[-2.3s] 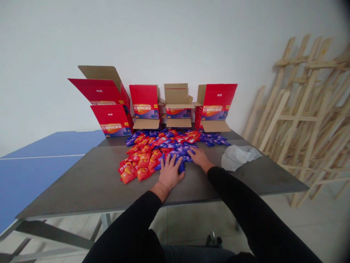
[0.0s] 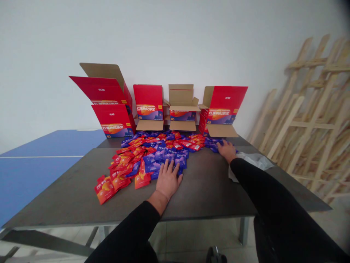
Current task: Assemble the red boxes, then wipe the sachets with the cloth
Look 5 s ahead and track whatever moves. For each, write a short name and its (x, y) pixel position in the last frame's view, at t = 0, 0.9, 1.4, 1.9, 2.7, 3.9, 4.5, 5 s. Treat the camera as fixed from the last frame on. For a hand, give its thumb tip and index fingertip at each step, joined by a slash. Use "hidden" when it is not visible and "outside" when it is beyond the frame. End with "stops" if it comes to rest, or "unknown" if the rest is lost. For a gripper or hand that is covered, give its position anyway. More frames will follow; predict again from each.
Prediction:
light grey cloth: (255, 161) (255, 161) (255, 161) (255, 161) (255, 161) (255, 161) (255, 161) (246, 164)
pile of purple sachets: (164, 159) (164, 159) (164, 159) (164, 159) (155, 158) (154, 161) stops
left hand: (181, 175)/(179, 164) (181, 175)/(179, 164) (181, 175)/(179, 163) (179, 174)/(176, 162) (166, 174)/(166, 161) (173, 173)/(177, 166) (174, 167)/(174, 162) (176, 169)/(175, 165)
right hand: (218, 143)/(222, 141) (207, 145)/(212, 143) (192, 149)/(197, 147) (184, 150)/(189, 147) (172, 154)/(178, 152) (175, 156)/(185, 151) (184, 162)/(183, 159) (243, 159)/(248, 159)

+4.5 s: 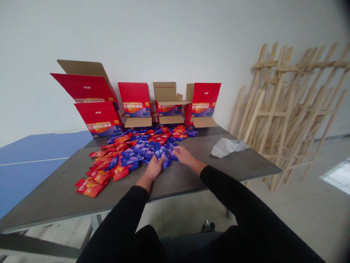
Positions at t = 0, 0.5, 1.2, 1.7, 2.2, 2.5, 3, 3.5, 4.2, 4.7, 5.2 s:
light grey cloth: (228, 147) (224, 147) (205, 156) (197, 160) (196, 160) (198, 160) (204, 158) (194, 161) (201, 161) (204, 160) (190, 161)
purple sachet: (160, 153) (162, 153) (167, 160) (167, 161) (168, 160) (169, 163) (170, 163) (168, 159) (170, 164) (169, 161) (164, 164)
left hand: (165, 156)/(164, 152) (166, 157)/(165, 154) (171, 156)/(169, 154) (169, 158)/(168, 155) (169, 158)/(169, 157) (169, 158)/(169, 156) (170, 160)/(171, 159) (165, 155)/(174, 157) (166, 156)/(176, 160) (165, 155)/(175, 160) (164, 153)/(172, 158)
right hand: (173, 151)/(172, 149) (221, 143)/(226, 144) (192, 153)/(191, 154) (177, 167)/(172, 166) (175, 171)/(168, 169) (179, 166)/(171, 162) (185, 157)/(179, 151) (170, 173)/(163, 169) (177, 161)/(172, 154) (182, 156)/(178, 149) (168, 171)/(160, 166)

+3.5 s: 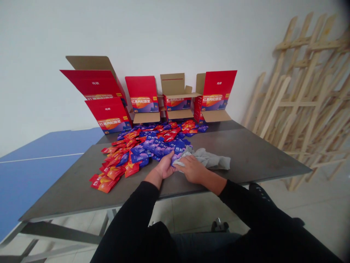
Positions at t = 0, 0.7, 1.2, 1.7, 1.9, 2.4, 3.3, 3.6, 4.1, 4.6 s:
light grey cloth: (207, 159) (215, 158) (218, 157) (203, 158) (206, 158) (213, 157) (217, 157) (209, 158) (209, 157) (217, 155)
purple sachet: (178, 156) (180, 160) (180, 158) (175, 161) (176, 162) (178, 160) (172, 154) (176, 155) (179, 161) (180, 162)
left hand: (175, 151)/(184, 153) (177, 152)/(187, 157) (175, 151)/(186, 156) (174, 150)/(183, 155) (176, 152)/(180, 158) (176, 152)/(184, 159) (174, 152)/(172, 151) (175, 151)/(179, 149) (177, 152)/(180, 150) (178, 154)/(186, 156)
right hand: (181, 170)/(173, 166) (188, 158)/(182, 150) (193, 153)/(188, 145) (178, 168)/(170, 163) (181, 164)/(174, 156) (188, 156)/(183, 147) (197, 153)/(192, 145) (188, 165)/(180, 160) (187, 165)/(180, 160) (193, 154)/(187, 147)

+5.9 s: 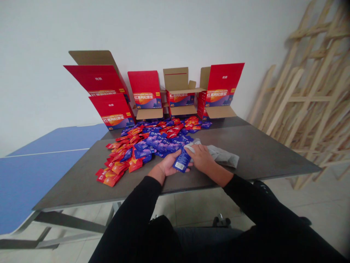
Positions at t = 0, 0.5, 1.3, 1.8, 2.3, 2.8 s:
light grey cloth: (217, 154) (219, 155) (206, 155) (212, 154) (221, 154) (217, 155)
purple sachet: (183, 160) (181, 157) (180, 159) (182, 160) (183, 158) (179, 151)
left hand: (181, 150)/(189, 153) (178, 147)/(187, 150) (177, 145)/(188, 147) (185, 150)/(189, 151) (187, 157)/(187, 151) (181, 147)/(181, 144)
right hand: (189, 157)/(184, 149) (192, 154)/(187, 147) (182, 164)/(175, 159) (186, 158)/(182, 148) (196, 151)/(191, 143) (184, 151)/(184, 154)

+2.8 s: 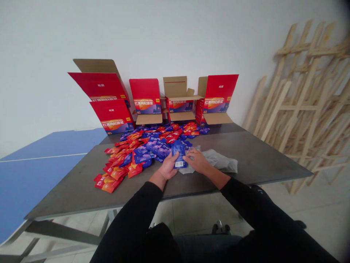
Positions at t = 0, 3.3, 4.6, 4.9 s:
light grey cloth: (215, 160) (215, 160) (217, 165) (209, 166)
purple sachet: (179, 156) (224, 139) stops
purple sachet: hidden (178, 153) (175, 159) (175, 157)
left hand: (181, 152)/(180, 149) (184, 153)/(183, 156) (170, 148)/(179, 151) (173, 148)/(186, 152)
right hand: (184, 156)/(184, 159) (189, 134)/(193, 135) (187, 159)/(182, 156) (174, 171)/(173, 168)

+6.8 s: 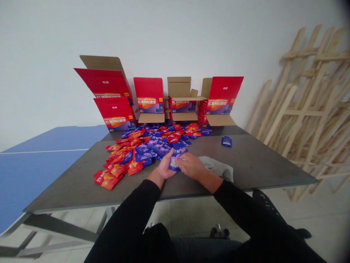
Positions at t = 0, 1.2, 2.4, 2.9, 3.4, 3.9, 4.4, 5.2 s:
light grey cloth: (213, 166) (219, 165) (226, 166) (228, 166) (227, 166) (219, 166) (226, 166) (217, 166)
purple sachet: (176, 160) (179, 161) (182, 167) (177, 162) (179, 159) (179, 157) (183, 164) (179, 158)
left hand: (176, 149)/(185, 150) (178, 152)/(186, 152) (183, 157)/(190, 160) (174, 149)/(183, 154) (180, 153)/(180, 152) (177, 151)/(179, 149) (183, 154)/(187, 155) (177, 151)/(186, 151)
right hand: (177, 165)/(175, 164) (183, 166)/(181, 165) (191, 155)/(190, 156) (194, 152)/(193, 153) (194, 150)/(192, 150) (181, 168)/(179, 167) (189, 156)/(187, 155) (179, 170)/(178, 170)

